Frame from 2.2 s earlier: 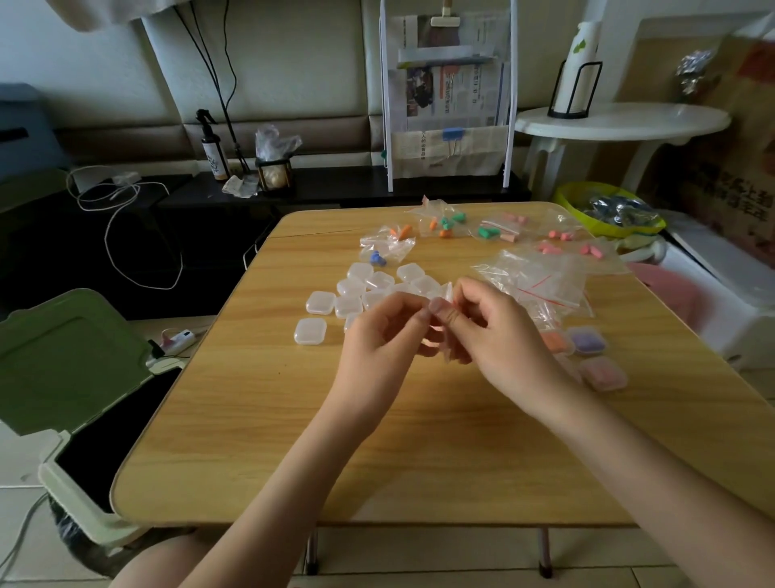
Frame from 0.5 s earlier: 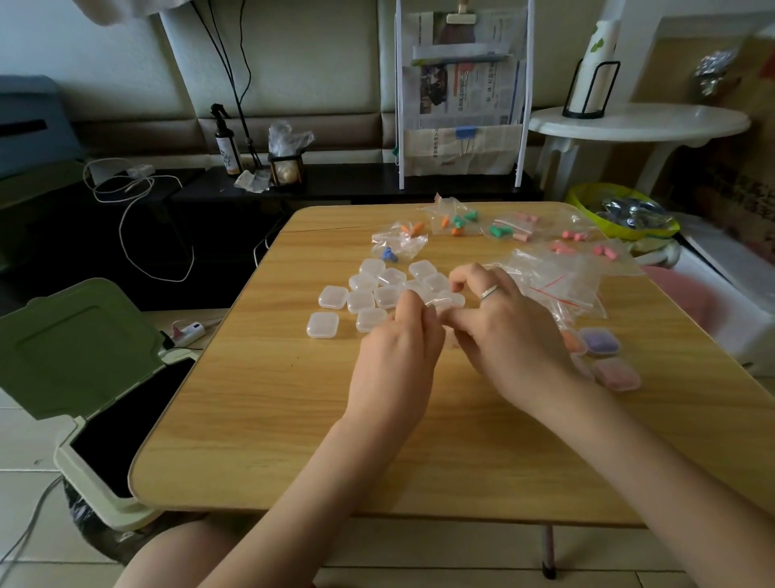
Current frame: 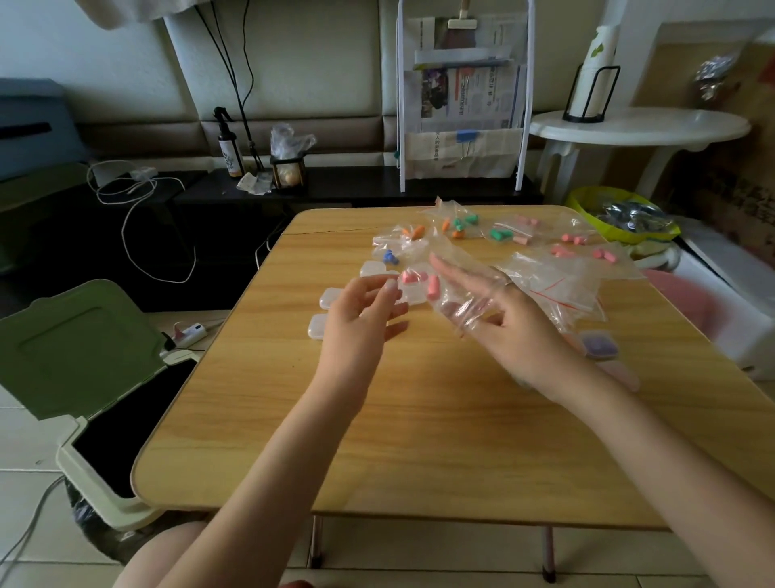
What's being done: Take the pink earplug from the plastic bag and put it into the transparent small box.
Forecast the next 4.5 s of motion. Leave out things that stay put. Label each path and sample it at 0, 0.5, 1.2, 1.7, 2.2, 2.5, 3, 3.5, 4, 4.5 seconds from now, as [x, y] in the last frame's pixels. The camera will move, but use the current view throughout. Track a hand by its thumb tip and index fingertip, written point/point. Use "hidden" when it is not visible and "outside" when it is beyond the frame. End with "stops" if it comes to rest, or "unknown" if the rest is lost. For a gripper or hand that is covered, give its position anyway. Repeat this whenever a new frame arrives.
clear zip bag (pink earplugs' bag): [443, 286] [444, 303] [432, 310] [423, 313] [424, 310] [422, 303] [412, 299] [418, 305] [430, 303] [436, 309]
pair of pink earplugs: [421, 284] [432, 308] [429, 317] [432, 316] [425, 306] [427, 310] [451, 321] [474, 331] hidden hidden
left hand: [394, 283]/[400, 280] [418, 305]/[403, 299] [396, 310]/[385, 303] [372, 317]/[388, 317] [411, 311]/[405, 296] [405, 308]/[405, 290] [410, 306]/[415, 289] [396, 309]/[390, 281] [408, 313]/[416, 280] [399, 312]/[390, 276]
right hand: [442, 310]/[431, 255] [431, 317]/[414, 303] [419, 323]/[423, 319] [431, 321]/[432, 318] [425, 310]/[411, 302] [422, 318]/[429, 305] [423, 309]/[415, 301] [485, 340]/[463, 318] [439, 295]/[437, 314] [466, 293]/[457, 300]

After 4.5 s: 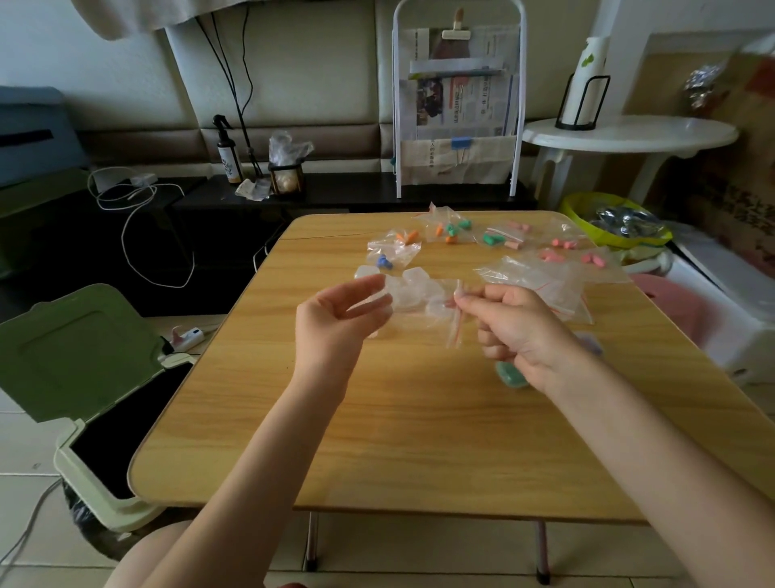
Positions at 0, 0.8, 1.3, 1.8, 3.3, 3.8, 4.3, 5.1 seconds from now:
clear zip bag (pink earplugs' bag): [424, 310] [489, 285] [526, 282] stops
pair of pink earplugs: hidden hidden hidden [471, 316] [468, 316] [452, 295] [427, 315] [429, 318]
small transparent box: hidden [366, 325] [371, 327] [404, 306] [425, 334] [417, 318] [427, 313] [430, 314]
left hand: [390, 314]/[381, 279] [371, 341]/[365, 300] [373, 331]/[376, 299] [402, 308]/[398, 292] [418, 346]/[414, 302] [421, 331]/[406, 291] [438, 324]/[428, 299] [444, 324]/[436, 304]
right hand: [455, 296]/[446, 302] [487, 280]/[482, 268] [456, 290]/[447, 290] [419, 310]/[408, 284] [455, 294]/[434, 308] [446, 298]/[438, 293] [427, 311]/[437, 310] [437, 297]/[450, 315]

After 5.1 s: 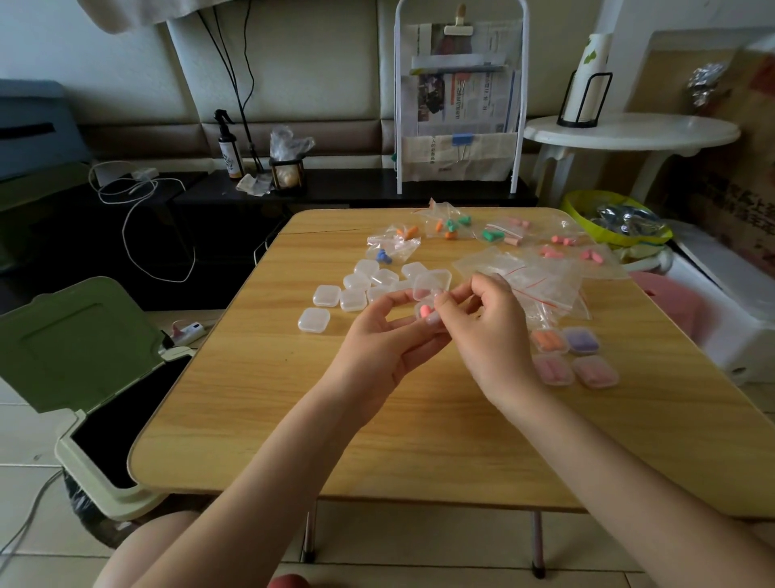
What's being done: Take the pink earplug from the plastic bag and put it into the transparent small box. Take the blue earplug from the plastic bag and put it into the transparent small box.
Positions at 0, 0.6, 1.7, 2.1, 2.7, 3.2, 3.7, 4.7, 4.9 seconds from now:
pair of pink earplugs: [426, 312] [430, 319] [535, 406] [513, 401] stops
small transparent box: [427, 308] [429, 316] [535, 406] [516, 401] stops
small transparent box: [314, 320] [314, 320] [314, 320] [327, 320] [347, 320] [363, 320] stops
clear zip bag (blue earplugs' bag): [391, 247] [391, 247] [391, 247] [391, 247] [383, 246] [378, 245] [365, 249] [391, 314] [393, 306]
pair of blue earplugs: [383, 256] [383, 256] [383, 256] [383, 256] [383, 256] [383, 256] [365, 235] [398, 336] [398, 339]
left hand: [441, 317]/[434, 297] [395, 299]/[434, 309] [385, 320]/[391, 298] [333, 335]/[353, 298] [310, 328]/[338, 314] [360, 330]/[376, 308] [345, 272]/[332, 258] [373, 301]/[364, 292] [401, 299]/[376, 291]
right hand: [435, 291]/[448, 308] [410, 322]/[412, 305] [527, 432]/[525, 408] [508, 413]/[506, 402] [470, 303]/[461, 299] [414, 248]/[378, 220] [370, 247]/[371, 218] [405, 308]/[403, 302] [387, 309]/[399, 296]

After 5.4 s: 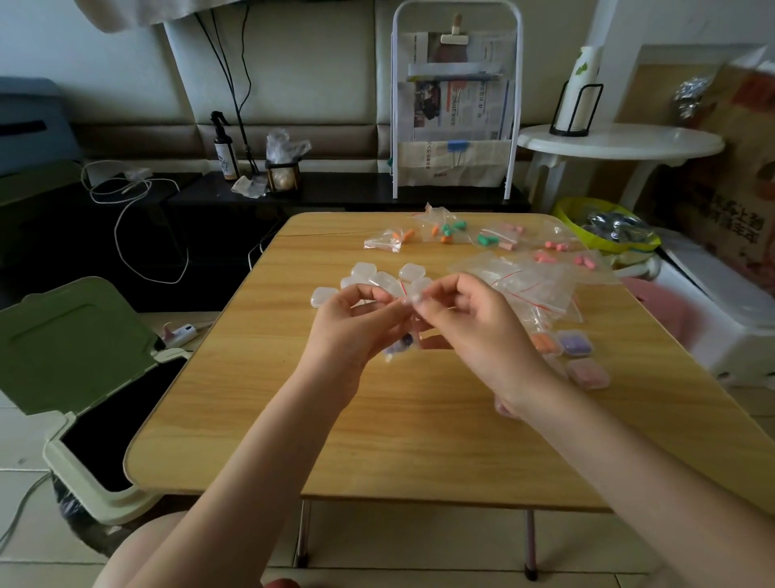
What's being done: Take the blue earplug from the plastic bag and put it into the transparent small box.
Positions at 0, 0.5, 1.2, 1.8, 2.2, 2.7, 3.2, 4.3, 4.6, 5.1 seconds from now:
clear zip bag (blue earplugs' bag): [406, 320] [408, 317] [412, 314] [414, 320] [423, 318] [423, 306] [418, 304] [423, 289] [426, 296] [424, 300]
pair of blue earplugs: [398, 346] [403, 336] [404, 338] [405, 343] [417, 340] [417, 338] [416, 337] [405, 297] [409, 299] [413, 306]
left hand: [413, 301]/[392, 299] [413, 293]/[395, 292] [419, 300]/[403, 295] [416, 298]/[407, 293] [417, 298]/[407, 290] [420, 298]/[415, 331] [399, 284]/[391, 314] [405, 283]/[399, 289] [399, 282]/[403, 283] [400, 294]/[387, 280]
right hand: [413, 301]/[420, 299] [422, 303]/[414, 298] [422, 309]/[415, 302] [415, 292]/[413, 301] [432, 289]/[430, 311] [421, 294]/[432, 319] [439, 318]/[428, 315] [415, 298]/[401, 260] [403, 320]/[405, 274] [404, 316]/[404, 296]

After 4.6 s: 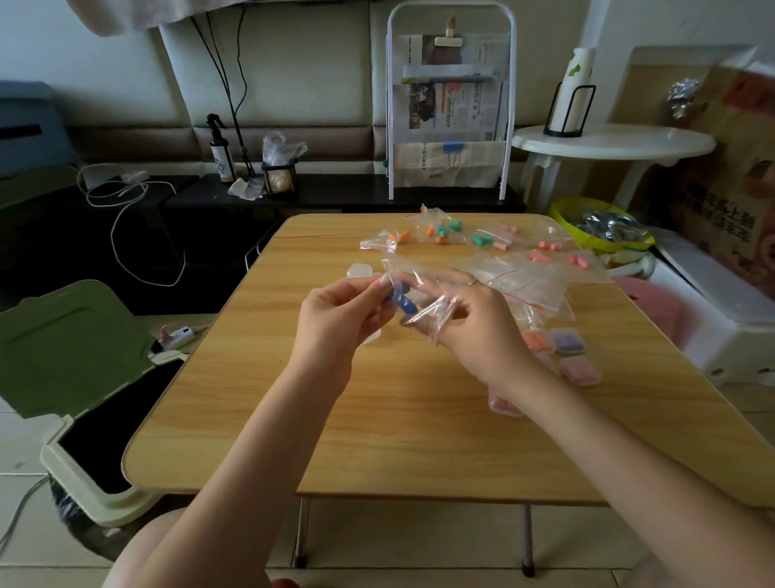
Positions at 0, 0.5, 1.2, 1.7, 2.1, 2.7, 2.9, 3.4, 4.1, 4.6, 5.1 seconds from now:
clear zip bag (blue earplugs' bag): [419, 296] [417, 300] [400, 302] [372, 270] [416, 258] [415, 298] [417, 299] [419, 286] [422, 289] [420, 286] [405, 285]
pair of blue earplugs: [403, 299] [408, 306] [402, 307] [428, 280] [381, 329] [378, 348] [363, 341] hidden hidden hidden hidden
left hand: [393, 282]/[397, 283] [395, 295]/[382, 280] [358, 304]/[381, 296] [340, 281]/[345, 280] [388, 308]/[411, 300] [392, 334]/[404, 322] [359, 313]/[377, 305] [387, 288]/[397, 313] [375, 280]/[395, 300] [372, 280]/[394, 296] [361, 276]/[380, 289]
right hand: [398, 320]/[400, 274] [399, 316]/[399, 297] [411, 317]/[397, 303] [426, 286]/[423, 273] [394, 325]/[378, 298] [420, 307]/[416, 234] [422, 300]/[420, 277] [448, 271]/[446, 278] [449, 289]/[443, 285] [445, 278]/[440, 296] [438, 307]/[434, 302]

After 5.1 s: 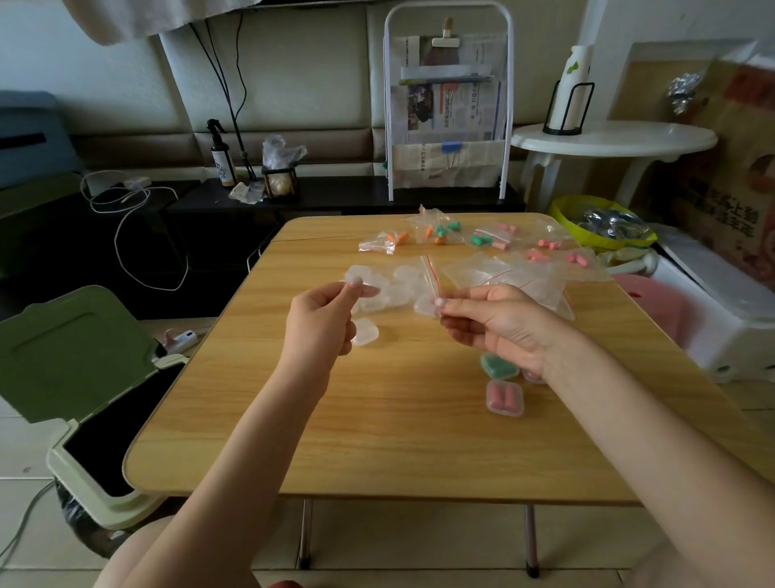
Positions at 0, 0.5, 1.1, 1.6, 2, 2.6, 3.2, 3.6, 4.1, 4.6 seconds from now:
small transparent box: [364, 331] [364, 331] [368, 333] [403, 320] [411, 301] [406, 301] [410, 317] [411, 320] [406, 323] [410, 299]
clear zip bag (blue earplugs' bag): [400, 286] [413, 282] [492, 277] [507, 278] stops
left hand: [357, 278]/[377, 291] [373, 282]/[386, 294] [376, 341]/[349, 315] [413, 324]/[393, 310] [401, 296]/[399, 316] [412, 318]/[396, 300] [417, 331]/[398, 312] [418, 336]/[402, 316] [413, 338]/[394, 317] [407, 310]/[391, 276]
right hand: [434, 308]/[430, 303] [443, 308]/[442, 306] [526, 258]/[531, 266] [414, 343]/[389, 304] [404, 315]/[406, 285] [421, 307]/[394, 278] [416, 306]/[400, 310] [420, 302]/[405, 315] [406, 308]/[394, 306] [421, 299]/[402, 271]

